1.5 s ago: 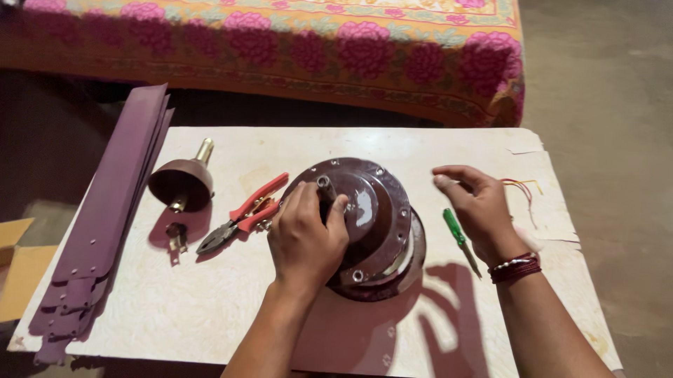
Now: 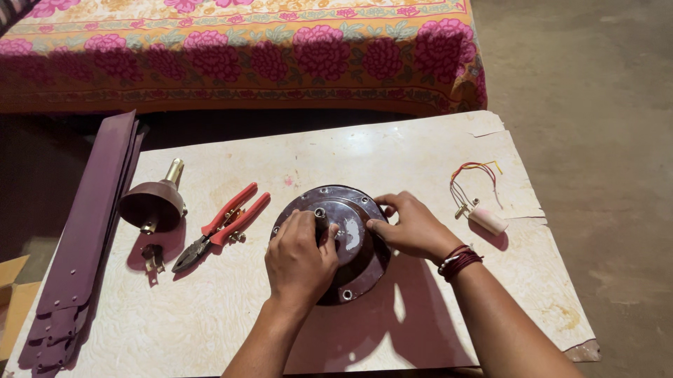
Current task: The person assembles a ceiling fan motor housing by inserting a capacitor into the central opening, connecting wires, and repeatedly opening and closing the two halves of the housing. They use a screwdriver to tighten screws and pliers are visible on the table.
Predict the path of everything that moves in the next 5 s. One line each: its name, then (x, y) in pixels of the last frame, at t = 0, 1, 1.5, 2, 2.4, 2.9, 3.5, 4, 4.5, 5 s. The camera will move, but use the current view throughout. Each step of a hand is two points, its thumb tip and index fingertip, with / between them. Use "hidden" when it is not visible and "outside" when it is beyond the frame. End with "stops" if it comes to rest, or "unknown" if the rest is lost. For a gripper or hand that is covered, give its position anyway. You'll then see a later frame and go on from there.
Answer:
brown motor housing half with shaft and copper stator: (334, 242) (326, 234) (291, 230) (291, 225) (296, 223) (299, 225) (302, 221) (307, 226) stops
left hand: (334, 228)/(315, 222) (303, 212)/(290, 213) (260, 202)/(258, 199) (260, 198)/(265, 191) (266, 194)/(271, 193) (274, 194)/(277, 191) (279, 195)/(282, 190) (286, 200)/(290, 194) (288, 203)/(286, 193) (290, 210)/(287, 205)
right hand: (370, 225)/(376, 204) (371, 197)/(374, 178) (396, 176)/(397, 167) (342, 265)/(339, 239) (344, 260)/(337, 237) (387, 179)/(382, 171) (396, 159)/(389, 153) (396, 159)/(389, 153) (395, 160)/(388, 154) (390, 161)/(383, 156)

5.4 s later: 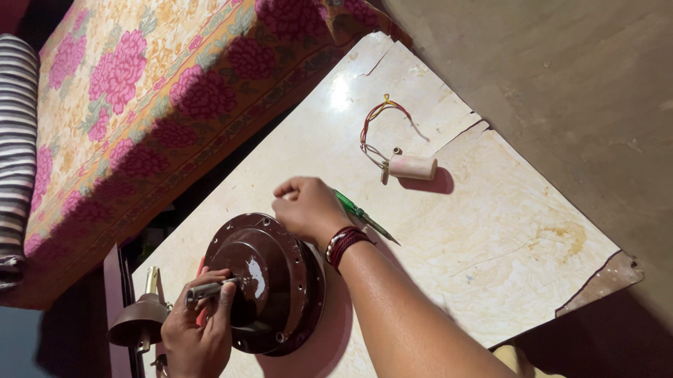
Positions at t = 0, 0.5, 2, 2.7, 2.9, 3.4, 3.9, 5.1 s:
brown motor housing half with shaft and copper stator: (256, 282) (260, 281) (272, 280) (274, 276) (255, 286) (246, 290) (263, 173) (296, 146)
left hand: (230, 285)/(227, 281) (234, 286)/(230, 280) (212, 278)/(237, 289) (217, 278)/(240, 294) (206, 290)/(244, 292) (195, 299)/(240, 298) (233, 294)/(234, 276) (261, 289)/(260, 265)
right hand: (275, 204)/(278, 200) (273, 197)/(284, 229) (292, 238)/(299, 241) (279, 241)/(288, 213) (250, 297)/(244, 262) (236, 273)/(242, 263) (253, 144)/(248, 144) (300, 119)/(287, 120)

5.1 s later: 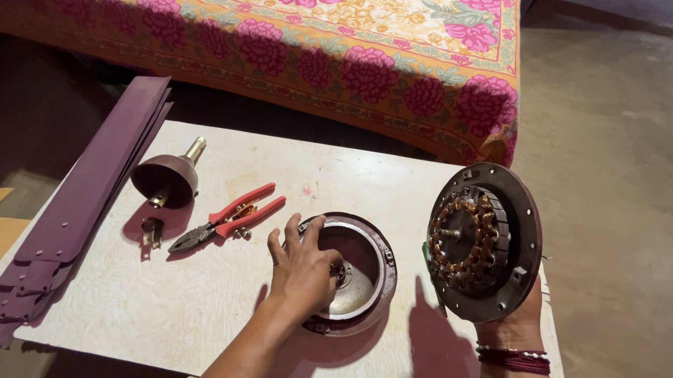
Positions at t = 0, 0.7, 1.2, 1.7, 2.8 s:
brown motor housing half with shaft and copper stator: (485, 242) (489, 243) (499, 241) (540, 257) (405, 225)
brown bowl-shaped motor housing half with silver rotor ring: (342, 274) (342, 274) (343, 278) (340, 247) (344, 248)
left hand: (329, 285)/(338, 263) (303, 244)/(284, 246) (313, 275)/(314, 276) (291, 250)/(309, 233) (291, 211)/(336, 217)
right hand: (520, 240)/(497, 222) (521, 230)/(496, 213) (520, 216)/(491, 202) (553, 209)/(517, 194) (425, 185)/(418, 191)

